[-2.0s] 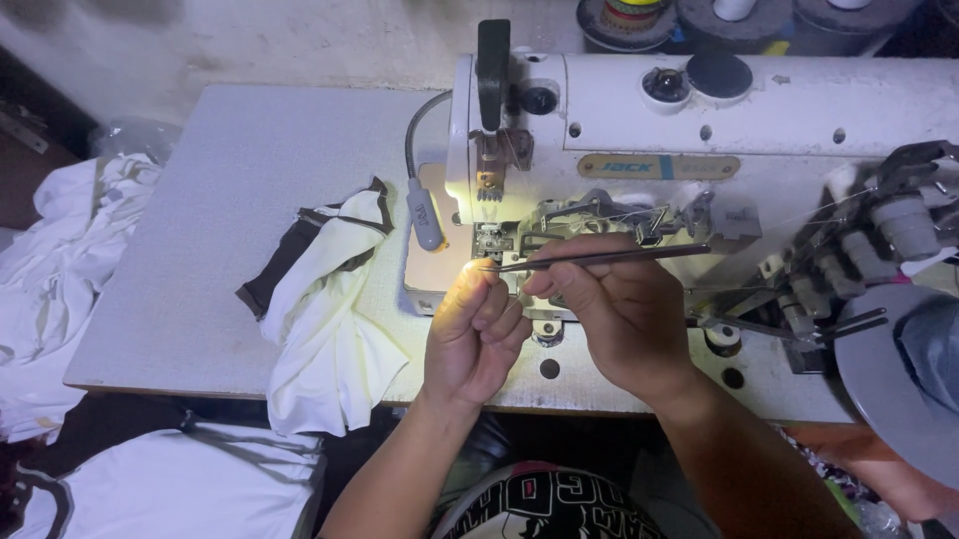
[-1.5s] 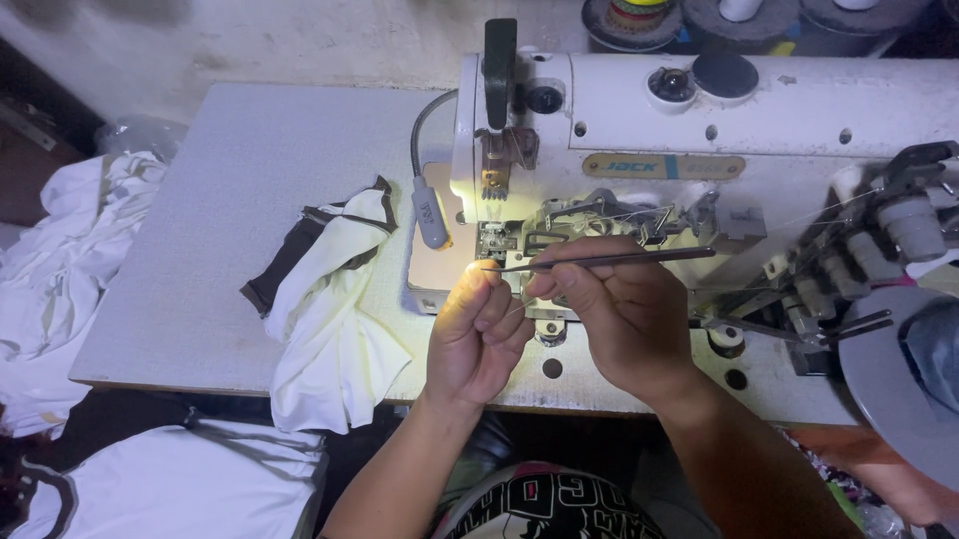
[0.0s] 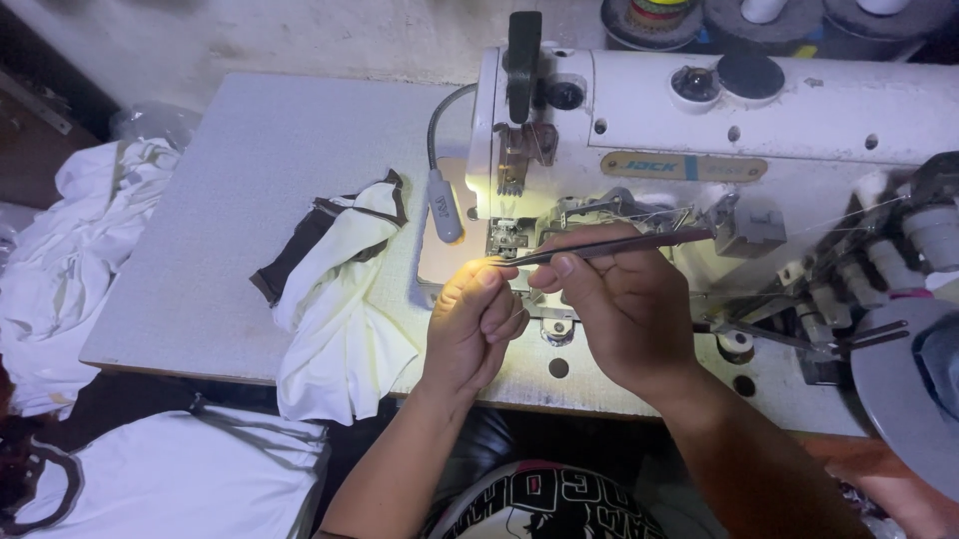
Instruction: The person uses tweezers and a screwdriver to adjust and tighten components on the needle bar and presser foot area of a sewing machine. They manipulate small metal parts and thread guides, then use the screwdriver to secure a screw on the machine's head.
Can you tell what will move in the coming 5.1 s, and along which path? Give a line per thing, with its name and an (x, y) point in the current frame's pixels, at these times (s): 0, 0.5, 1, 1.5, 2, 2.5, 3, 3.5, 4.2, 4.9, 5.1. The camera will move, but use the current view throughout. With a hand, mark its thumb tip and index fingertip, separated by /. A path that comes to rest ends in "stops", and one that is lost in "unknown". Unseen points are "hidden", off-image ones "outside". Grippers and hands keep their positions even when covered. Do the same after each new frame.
metal tweezers: (605, 247) (609, 246) (606, 248) (603, 240) (714, 205) (646, 89) (571, 116) (566, 147) (563, 150) (558, 147) (553, 155)
left hand: (494, 272)/(512, 276) (496, 274)/(514, 275) (492, 270)/(514, 272) (490, 270)/(511, 272) (489, 322)/(491, 258) (465, 355)/(451, 328) (472, 346)/(456, 324) (476, 342)/(460, 324) (479, 339)/(474, 319) (476, 342)/(463, 323) (473, 344)/(459, 325)
right hand: (570, 260)/(540, 278) (567, 255)/(549, 262) (564, 258)/(541, 271) (558, 247)/(534, 266) (656, 209)/(627, 241) (628, 145)/(682, 177) (620, 162)/(622, 194) (654, 185)/(606, 192) (622, 206)/(614, 193) (642, 194)/(603, 185) (641, 197)/(607, 200)

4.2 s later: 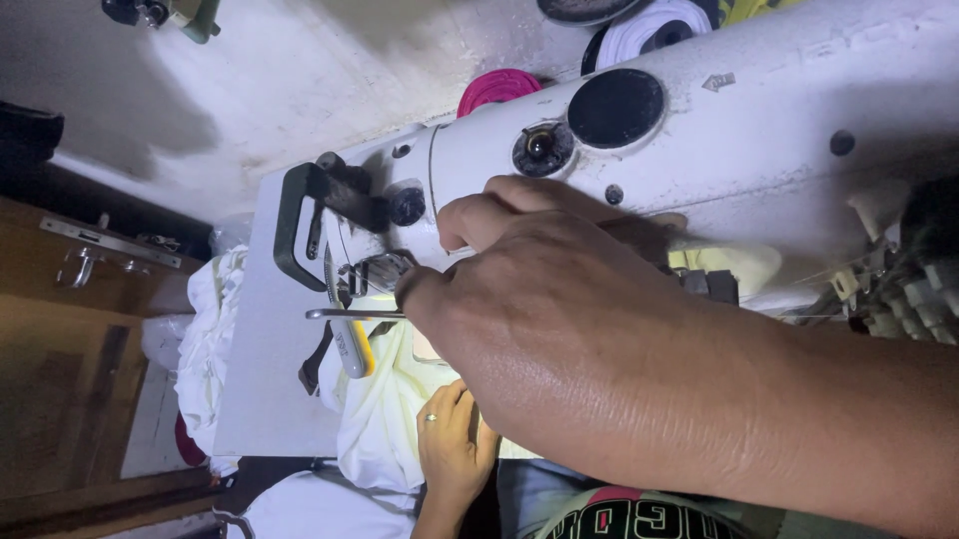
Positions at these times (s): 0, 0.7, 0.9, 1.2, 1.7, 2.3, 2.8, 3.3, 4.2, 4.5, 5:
metal tweezers: (387, 314) (393, 303) (402, 302) (425, 289) (412, 285) (412, 271) (463, 326) (559, 431) (533, 484) (491, 451) (473, 452)
left hand: (489, 414)/(482, 392) (491, 413)/(476, 393) (490, 414)/(474, 395) (488, 415)/(474, 395) (484, 417)/(469, 398) (482, 417)/(469, 399) (418, 441)/(377, 371) (328, 428)/(350, 422) (442, 416)/(454, 417) (434, 395)/(452, 393) (427, 384)/(439, 392)
right hand: (484, 350)/(475, 333) (508, 327)/(470, 317) (515, 324)/(487, 326) (438, 327)/(491, 326) (418, 338)/(458, 323) (407, 319)/(448, 320) unknown

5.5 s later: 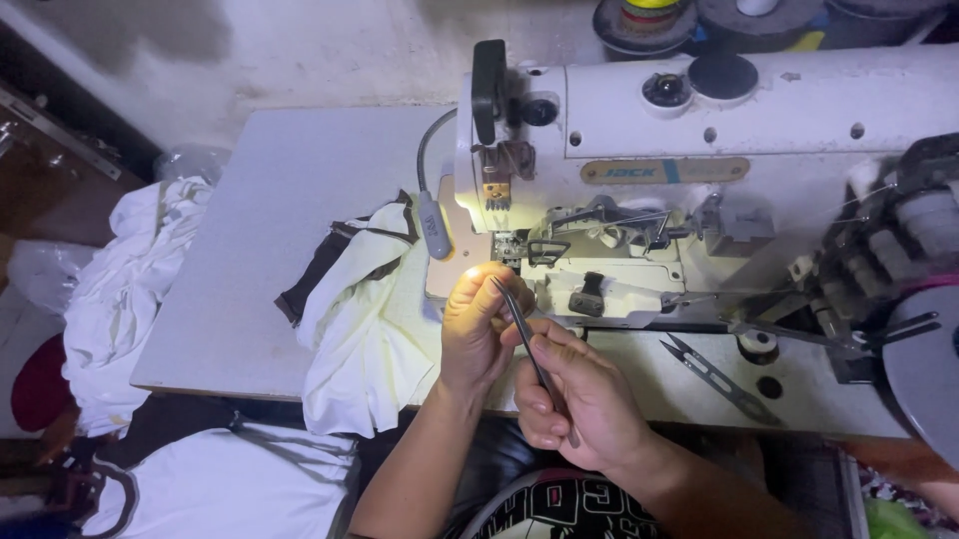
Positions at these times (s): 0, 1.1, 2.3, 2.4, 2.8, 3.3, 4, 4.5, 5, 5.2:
metal tweezers: (532, 352) (566, 231) (543, 180) (544, 180) (538, 180) (538, 179) (580, 305) (566, 297) (527, 231) (516, 212)
left hand: (498, 281)/(506, 297) (484, 361)/(486, 334) (450, 150)/(456, 138) (450, 150)/(454, 137) (480, 123)/(484, 100) (478, 106)/(479, 111) (339, 193)/(338, 209) (456, 324)/(465, 329) (428, 274)/(426, 312) (424, 261)/(426, 300)
right hand: (538, 341)/(511, 344) (573, 258)/(545, 250) (556, 210)/(525, 202) (555, 209)/(527, 206) (550, 210)/(526, 205) (550, 210)/(529, 203) (601, 331)/(560, 315) (580, 324)/(557, 295) (538, 256)/(525, 239) (528, 250)/(517, 220)

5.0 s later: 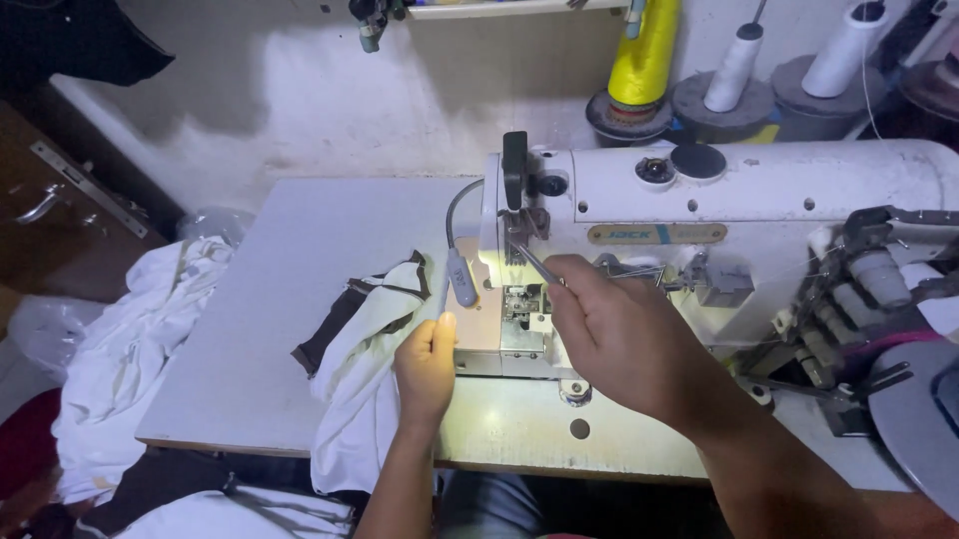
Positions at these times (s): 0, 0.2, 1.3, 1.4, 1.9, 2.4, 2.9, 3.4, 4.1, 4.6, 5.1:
metal tweezers: (545, 273) (537, 257) (558, 264) (553, 260) (543, 261) (554, 263) (544, 262) (537, 258) (570, 291) (578, 301) (596, 371)
left hand: (447, 319)/(444, 354) (444, 307)/(444, 343) (496, 323)/(460, 347) (493, 321)/(457, 344) (477, 301)/(446, 328) (480, 305)/(448, 328) (482, 306)/(450, 330) (490, 316)/(454, 339) (523, 333)/(507, 296) (529, 303)/(544, 310) (525, 334)/(527, 357)
right hand: (556, 293)/(543, 280) (548, 287)/(537, 264) (571, 296)/(569, 287) (563, 287)/(556, 274) (555, 288)/(545, 269) (565, 292)/(561, 270) (554, 287)/(548, 265) (562, 283)/(547, 263) (606, 313)/(619, 334) (601, 316)/(607, 328) (603, 392)/(598, 380)

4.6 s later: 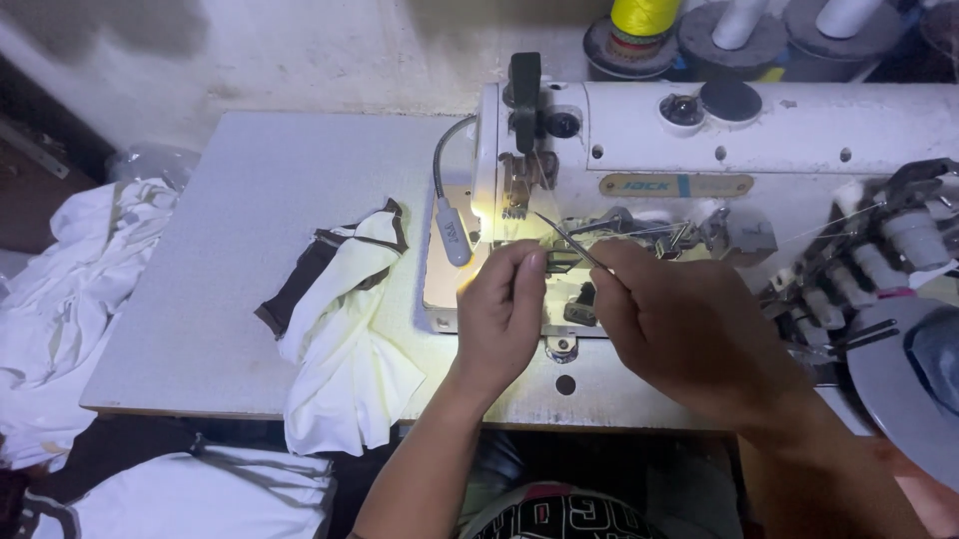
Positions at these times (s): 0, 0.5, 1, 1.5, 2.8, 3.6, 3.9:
metal tweezers: (589, 258) (598, 332) (593, 343) (594, 346) (580, 335) (579, 341) (580, 329)
left hand: (534, 260)/(547, 267) (518, 291)/(519, 315) (515, 284)/(509, 309) (519, 284)/(499, 310) (489, 259)/(494, 272) (494, 258)/(495, 274) (505, 262)/(506, 282)
right hand: (615, 276)/(619, 288) (605, 354)/(599, 342) (599, 358)/(590, 350) (597, 359)/(590, 348) (589, 350)/(579, 340) (590, 353)/(578, 343) (587, 340)/(577, 333)

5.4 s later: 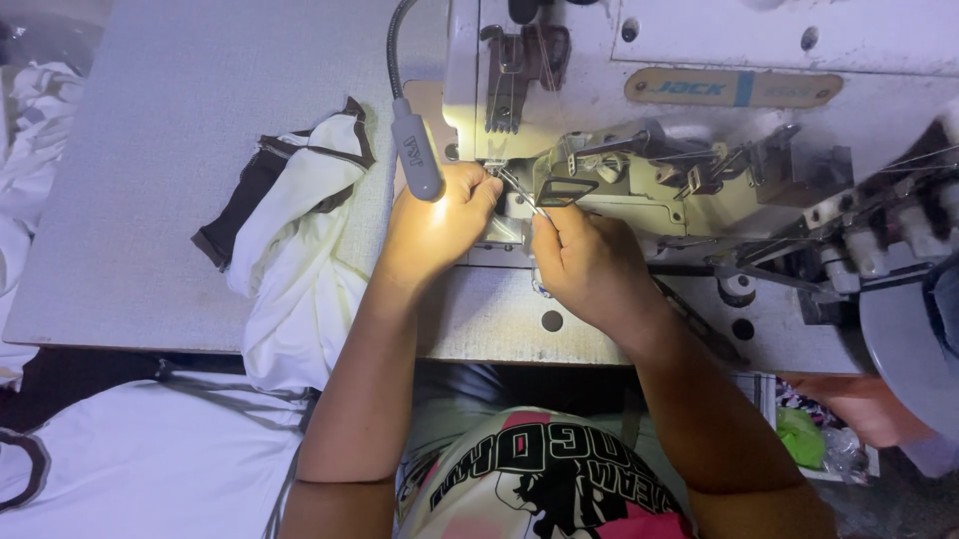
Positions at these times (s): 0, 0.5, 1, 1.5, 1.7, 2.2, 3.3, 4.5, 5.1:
metal tweezers: (536, 210) (533, 205) (548, 224) (536, 252) (536, 261) (545, 275) (514, 316) (559, 315) (559, 315)
left hand: (493, 179)/(490, 210) (488, 177)/(485, 208) (470, 216)/(462, 244) (466, 249)/(459, 258) (459, 148)/(455, 146) (443, 144)/(442, 131) (489, 281)/(494, 271) (466, 261)/(441, 240) (479, 218)/(469, 229)
right hand: (544, 214)/(549, 234) (543, 214)/(549, 237) (536, 230)/(529, 232) (508, 250)/(500, 245) (510, 269)/(503, 265) (516, 271)/(510, 282) (504, 325)/(508, 306) unknown

